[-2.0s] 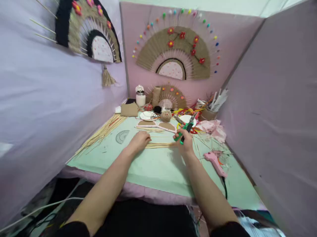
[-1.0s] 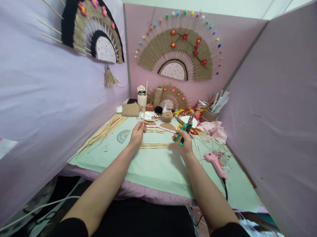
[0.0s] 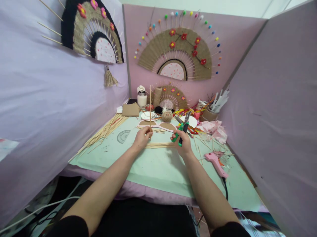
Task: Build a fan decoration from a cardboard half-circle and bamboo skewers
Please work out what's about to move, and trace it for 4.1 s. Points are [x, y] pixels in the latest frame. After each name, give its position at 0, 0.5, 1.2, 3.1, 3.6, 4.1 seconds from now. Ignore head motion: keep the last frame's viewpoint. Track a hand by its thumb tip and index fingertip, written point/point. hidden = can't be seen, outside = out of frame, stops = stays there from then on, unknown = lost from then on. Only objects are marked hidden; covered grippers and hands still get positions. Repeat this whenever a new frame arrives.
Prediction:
green and black cutting pliers: [183, 130] [183, 129] [181, 130] [170, 131] [172, 131] [173, 132]
bamboo skewer: [151, 110] [150, 109] [152, 110] [168, 105] [166, 115] [166, 117]
left hand: [151, 133]/[151, 133] [151, 132]/[151, 133] [151, 132]/[151, 134] [148, 118]/[151, 117] [147, 116]/[150, 116] [150, 117]/[151, 117]
right hand: [177, 130]/[179, 129] [176, 130]/[179, 129] [175, 130]/[177, 129] [164, 137]/[166, 133] [167, 135]/[166, 131] [167, 135]/[167, 130]

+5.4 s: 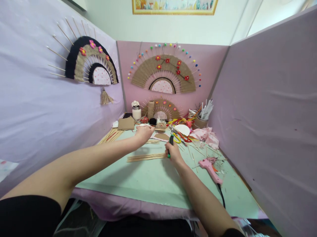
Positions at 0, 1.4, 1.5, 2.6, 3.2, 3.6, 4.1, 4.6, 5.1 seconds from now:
bamboo skewer: [160, 130] [146, 143] [146, 145] hidden hidden hidden hidden hidden hidden
bamboo skewer: hidden [153, 155] [153, 155] [139, 110] [145, 124] [150, 123] [143, 122] [146, 122] [147, 123]
left hand: [147, 131]/[150, 129] [139, 145]/[142, 146] [143, 149]/[145, 151] [136, 128]/[140, 131] [152, 140]/[151, 141] [152, 143]/[151, 147] [147, 143]/[147, 143] stops

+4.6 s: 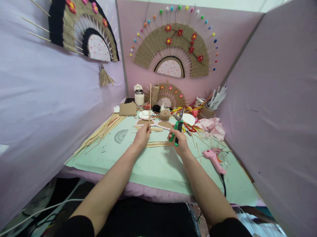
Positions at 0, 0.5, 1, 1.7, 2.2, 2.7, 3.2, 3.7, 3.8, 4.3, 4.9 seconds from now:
green and black cutting pliers: [178, 128] [178, 128] [177, 128] [177, 128] [176, 129] [170, 130] [170, 130] [170, 130] [170, 130] [169, 130] [177, 129]
bamboo skewer: [150, 108] [151, 108] [150, 107] [149, 108] [150, 107] [158, 100] [166, 112] [164, 116] [164, 116] [163, 117] [169, 116]
left hand: [150, 130]/[150, 131] [150, 130]/[150, 131] [150, 130]/[151, 129] [150, 130]/[151, 128] [151, 130]/[151, 129] [148, 123]/[150, 121] [144, 122]/[149, 119] [145, 118]/[149, 118] [145, 118]/[149, 118] [145, 119]/[149, 117] [156, 116]/[158, 114]
right hand: [171, 129]/[173, 125] [170, 129]/[173, 125] [171, 130]/[173, 127] [170, 129]/[172, 126] [169, 130]/[171, 126] [164, 133]/[165, 130] unknown

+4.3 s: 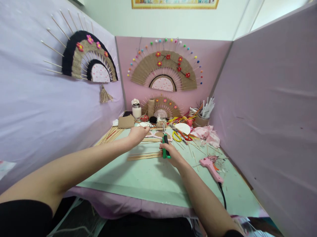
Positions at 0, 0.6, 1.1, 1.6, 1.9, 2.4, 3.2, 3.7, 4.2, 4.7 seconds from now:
green and black cutting pliers: [165, 141] [172, 139] stops
bamboo skewer: [159, 128] [164, 127] [149, 136] [147, 140] [147, 141] [146, 142] hidden hidden hidden hidden
bamboo skewer: hidden hidden [152, 153] [152, 153] [152, 153] [152, 153] [144, 136] [139, 124] [144, 122] [146, 121]
left hand: [142, 132]/[146, 129] [152, 128]/[154, 126] [140, 137]/[142, 138] [140, 141]/[143, 144] [140, 141]/[142, 143] [149, 151]/[147, 153] unknown
right hand: [160, 144]/[161, 142] [166, 141]/[169, 141] [167, 139]/[170, 138] [167, 139]/[169, 138] [167, 139]/[169, 138] [169, 138]/[172, 137] [169, 138]/[172, 136] stops

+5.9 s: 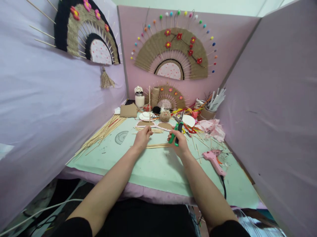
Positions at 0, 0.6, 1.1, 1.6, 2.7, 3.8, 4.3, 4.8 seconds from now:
green and black cutting pliers: [178, 129] [176, 130] [176, 128] [179, 126] [175, 128] [168, 133] stops
bamboo skewer: [150, 109] [153, 110] [163, 118] [170, 121] [151, 111] [162, 115] [165, 117] [165, 118]
left hand: [150, 133]/[151, 134] [151, 134]/[151, 135] [158, 139]/[161, 139] [160, 139]/[164, 137] [153, 130]/[153, 129] [145, 120]/[149, 118] [149, 118]/[152, 117] [151, 119]/[153, 119]
right hand: [172, 130]/[174, 127] [170, 131]/[172, 129] [174, 136]/[171, 128] [178, 134]/[171, 125] [173, 135]/[166, 125] [162, 136]/[162, 134] [164, 134]/[164, 132] [164, 134]/[164, 132]

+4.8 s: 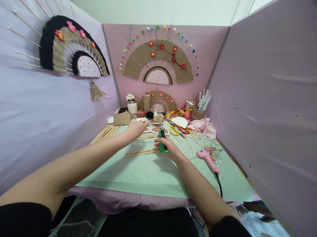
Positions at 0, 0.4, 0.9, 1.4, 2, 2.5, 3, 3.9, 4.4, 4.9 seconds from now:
green and black cutting pliers: [162, 136] [162, 136] [162, 136] [162, 136] [171, 134] [169, 134] [168, 135] [171, 132] [173, 132] [170, 132]
bamboo skewer: [157, 123] [157, 123] [157, 124] [157, 125] [158, 126] [147, 138] [146, 138] [144, 138] hidden hidden
bamboo skewer: hidden hidden hidden hidden hidden [150, 150] [150, 150] [150, 150] [140, 136] [139, 114]
left hand: [143, 126]/[145, 125] [143, 126]/[145, 125] [144, 127]/[146, 127] [143, 127]/[145, 125] [148, 126]/[151, 124] [139, 140]/[142, 142] [139, 141]/[142, 141] [146, 148]/[146, 151] [138, 141]/[141, 142] [139, 127]/[145, 130]
right hand: [156, 139]/[157, 137] [157, 138]/[157, 137] [157, 139]/[157, 137] [157, 139]/[158, 138] [164, 133]/[168, 134] [163, 134]/[166, 134] [162, 134]/[165, 134] [164, 134]/[168, 132] stops

